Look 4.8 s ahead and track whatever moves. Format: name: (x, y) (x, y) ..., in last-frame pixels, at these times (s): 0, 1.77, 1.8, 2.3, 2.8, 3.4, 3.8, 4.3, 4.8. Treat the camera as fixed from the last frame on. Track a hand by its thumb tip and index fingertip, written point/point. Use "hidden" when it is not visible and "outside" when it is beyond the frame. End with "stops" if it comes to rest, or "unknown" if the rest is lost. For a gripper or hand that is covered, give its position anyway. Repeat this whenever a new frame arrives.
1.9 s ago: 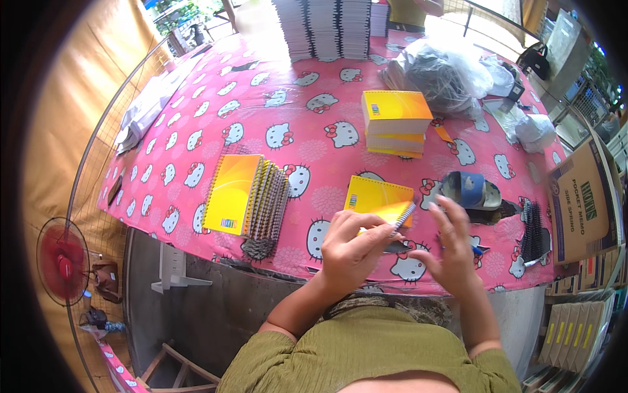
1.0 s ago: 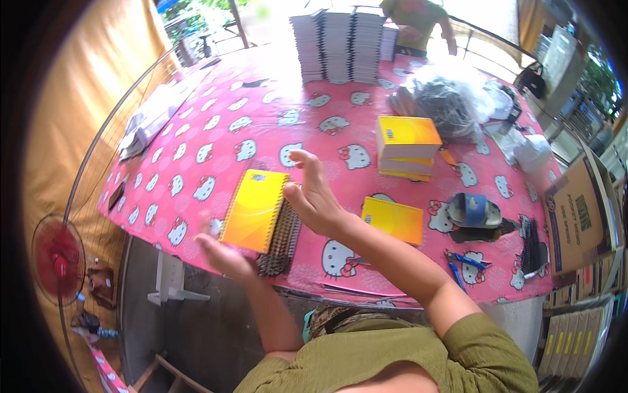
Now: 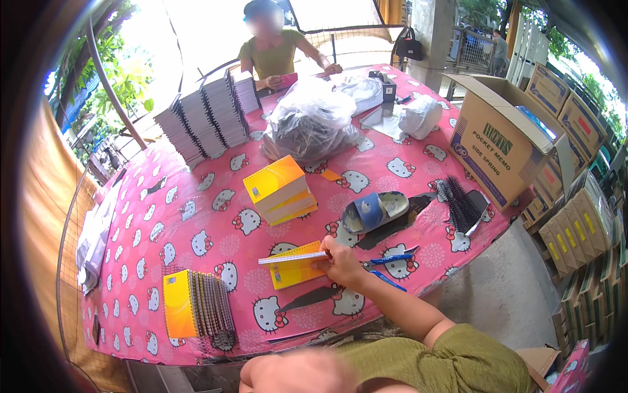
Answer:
black spiral binding coil: hidden hidden hidden hidden (332, 240) (339, 249) (337, 251) (331, 251) (329, 255)
left hand: outside (306, 262)/(299, 257) (306, 262)/(299, 257) (310, 261)/(301, 256) (310, 259)/(301, 255) (310, 261)/(303, 256) (310, 261)/(304, 255) (315, 263)/(310, 252) (312, 266)/(305, 257)
right hand: (312, 263)/(324, 253) (318, 245)/(322, 242) (317, 248)/(321, 244) (322, 256)/(321, 246) (330, 245)/(324, 230) (332, 253)/(330, 246) (328, 258)/(326, 249) (330, 255)/(325, 246) (324, 259)/(324, 251)

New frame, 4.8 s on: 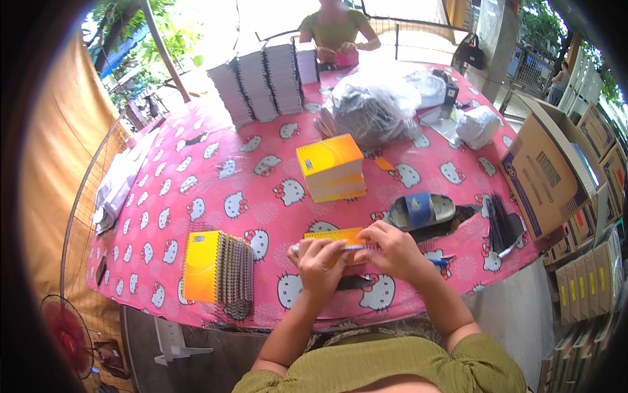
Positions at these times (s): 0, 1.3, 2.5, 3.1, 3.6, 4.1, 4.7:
yellow pocket notebook: (329, 251) (344, 248) (342, 246) (348, 239) (335, 245) (341, 255) (199, 266)
blue slide sandal: (421, 210) (421, 210) (349, 211) (430, 211) stops
blue-handled cutting pliers: (435, 262) (435, 262) (435, 262) (435, 262) (373, 282) (353, 297) (398, 278)
black spiral binding coil: (368, 247) (384, 249) (359, 240) (350, 226) (347, 239) (348, 251) (183, 263)
left hand: (347, 254)/(343, 244) (344, 252)/(340, 237) (318, 245)/(313, 230) (320, 234)/(314, 226) (340, 267)/(334, 258) (329, 273)/(328, 269) (179, 288)/(177, 286)
right hand: (362, 250)/(364, 241) (431, 228)/(438, 207) (368, 216)/(356, 195) (412, 278)/(417, 248) (375, 293)/(378, 268) (362, 287)/(352, 289) (442, 237)/(453, 218)

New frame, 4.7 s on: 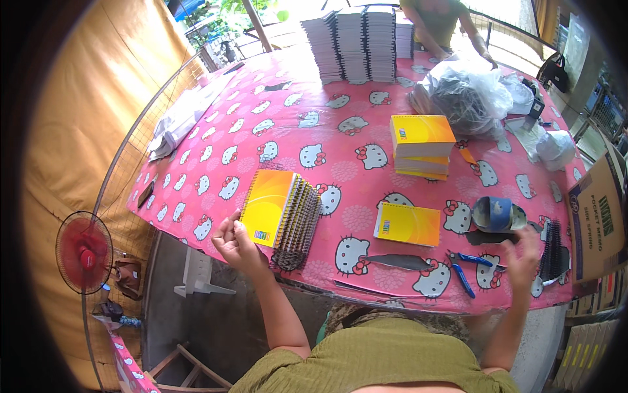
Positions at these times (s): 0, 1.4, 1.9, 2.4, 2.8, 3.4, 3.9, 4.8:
yellow pocket notebook: (408, 224) (413, 211) (413, 212) (414, 216) (410, 218) (412, 218) (416, 218) (423, 217)
blue slide sandal: (498, 214) (498, 214) (498, 214) (498, 214) (498, 214) (498, 214) (509, 199) (445, 197)
black spiral binding coil: hidden hidden (454, 219) (443, 220) (433, 223) (429, 220) (438, 225) (442, 222)
left hand: (233, 224)/(231, 222) (414, 217)/(420, 204) (425, 218)/(421, 210) (423, 224)/(421, 214) (419, 228)/(420, 216) (422, 227)/(422, 216) (420, 225)/(416, 210) (420, 220)/(418, 195)
right hand: (503, 246)/(518, 231) (450, 257)/(456, 222) (459, 226)/(460, 212) (442, 227)/(444, 218) (436, 228)/(443, 220) (434, 220)/(438, 221) (511, 219)/(519, 203) (458, 214)/(455, 200)

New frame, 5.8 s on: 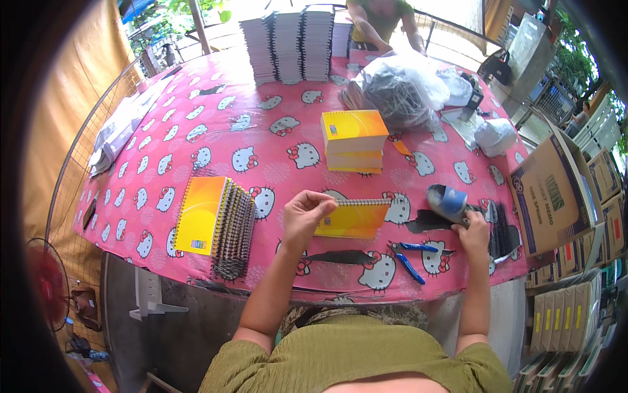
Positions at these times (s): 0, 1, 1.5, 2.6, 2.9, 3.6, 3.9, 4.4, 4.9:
yellow pocket notebook: (355, 215) (359, 221) (355, 239) (198, 212) stops
yellow pocket notebook: (344, 232) (344, 232) (344, 232) (344, 232) (348, 217) (349, 217) (340, 217) stops
blue-handled cutting pliers: (407, 255) (375, 266) (429, 254) stops
black spiral binding coil: (361, 202) (362, 221) (373, 234) (213, 222) hidden hidden hidden hidden hidden
left hand: (332, 205)/(328, 197) (350, 239)/(350, 236) (359, 251)/(358, 239) (146, 276)/(143, 253) (284, 241)/(271, 212) (350, 227)/(349, 198) (352, 222)/(357, 219) (352, 220)/(353, 219) (360, 224)/(357, 220)
right hand: (456, 227)/(465, 215) (382, 264)/(370, 259) (374, 255)/(380, 219) (344, 195)/(355, 178) (367, 217)/(383, 205) (353, 229)/(363, 220) (445, 213)/(454, 211) (490, 232)/(494, 226) (389, 228)/(391, 218)

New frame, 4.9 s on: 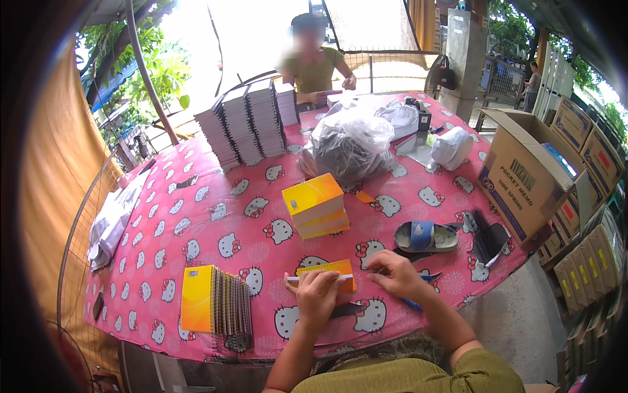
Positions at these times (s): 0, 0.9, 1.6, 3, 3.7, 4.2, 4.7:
yellow pocket notebook: (320, 279) (321, 281) (323, 279) (328, 281) (327, 281) (335, 284) (330, 288)
blue slide sandal: (426, 237) (426, 237) (426, 237) (368, 265) (325, 251) (434, 227) (428, 238)
blue-handled cutting pliers: (415, 298) (415, 298) (415, 298) (415, 298) (415, 298) (415, 298) (384, 304)
black spiral binding coil: (372, 272) (361, 275) (355, 277) (358, 285) (331, 284) (343, 282) (341, 286)
left hand: (341, 279)/(337, 277) (343, 281)/(337, 278) (338, 279)/(335, 276) (337, 288)/(330, 277) (302, 286)/(294, 273) (309, 286)/(303, 280) (339, 306)/(330, 301)
right hand: (367, 275)/(366, 266) (353, 276)/(352, 270) (351, 278)/(353, 269) (380, 265)/(378, 249) (349, 260)/(342, 251) (445, 247)/(449, 229) (389, 318)/(391, 295)

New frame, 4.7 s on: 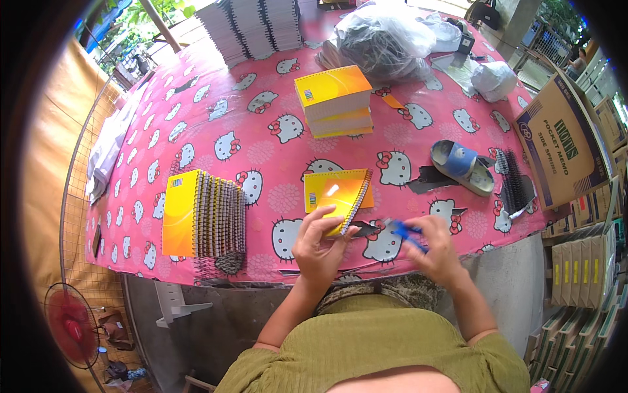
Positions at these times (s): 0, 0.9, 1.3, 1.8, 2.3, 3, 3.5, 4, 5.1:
yellow pocket notebook: (342, 201) (178, 214) stops
yellow pocket notebook: (328, 187) (328, 187) (338, 191) (330, 201) (340, 205) (348, 202) stops
blue-handled cutting pliers: (405, 233) (438, 216) stops
black spiral binding coil: (357, 201) (159, 210) hidden hidden hidden hidden hidden hidden hidden
black spiral binding coil: hidden hidden hidden hidden hidden (480, 165) (399, 201) (380, 200) (386, 204)
left hand: (352, 226)/(342, 218) (149, 237)/(153, 248) (153, 237)/(146, 237) (312, 201)/(301, 169) (339, 213)/(336, 192) (361, 203)/(357, 193) (363, 203)/(359, 196) (361, 208)/(357, 196) (358, 208)/(356, 198)
right hand: (405, 250)/(412, 222) (410, 223)/(416, 195) (352, 182)/(350, 159) (354, 200)/(353, 185) (359, 216)/(362, 202) (482, 163)/(482, 155) (395, 204)/(393, 195) (380, 202)/(384, 195) (395, 193)/(408, 175)

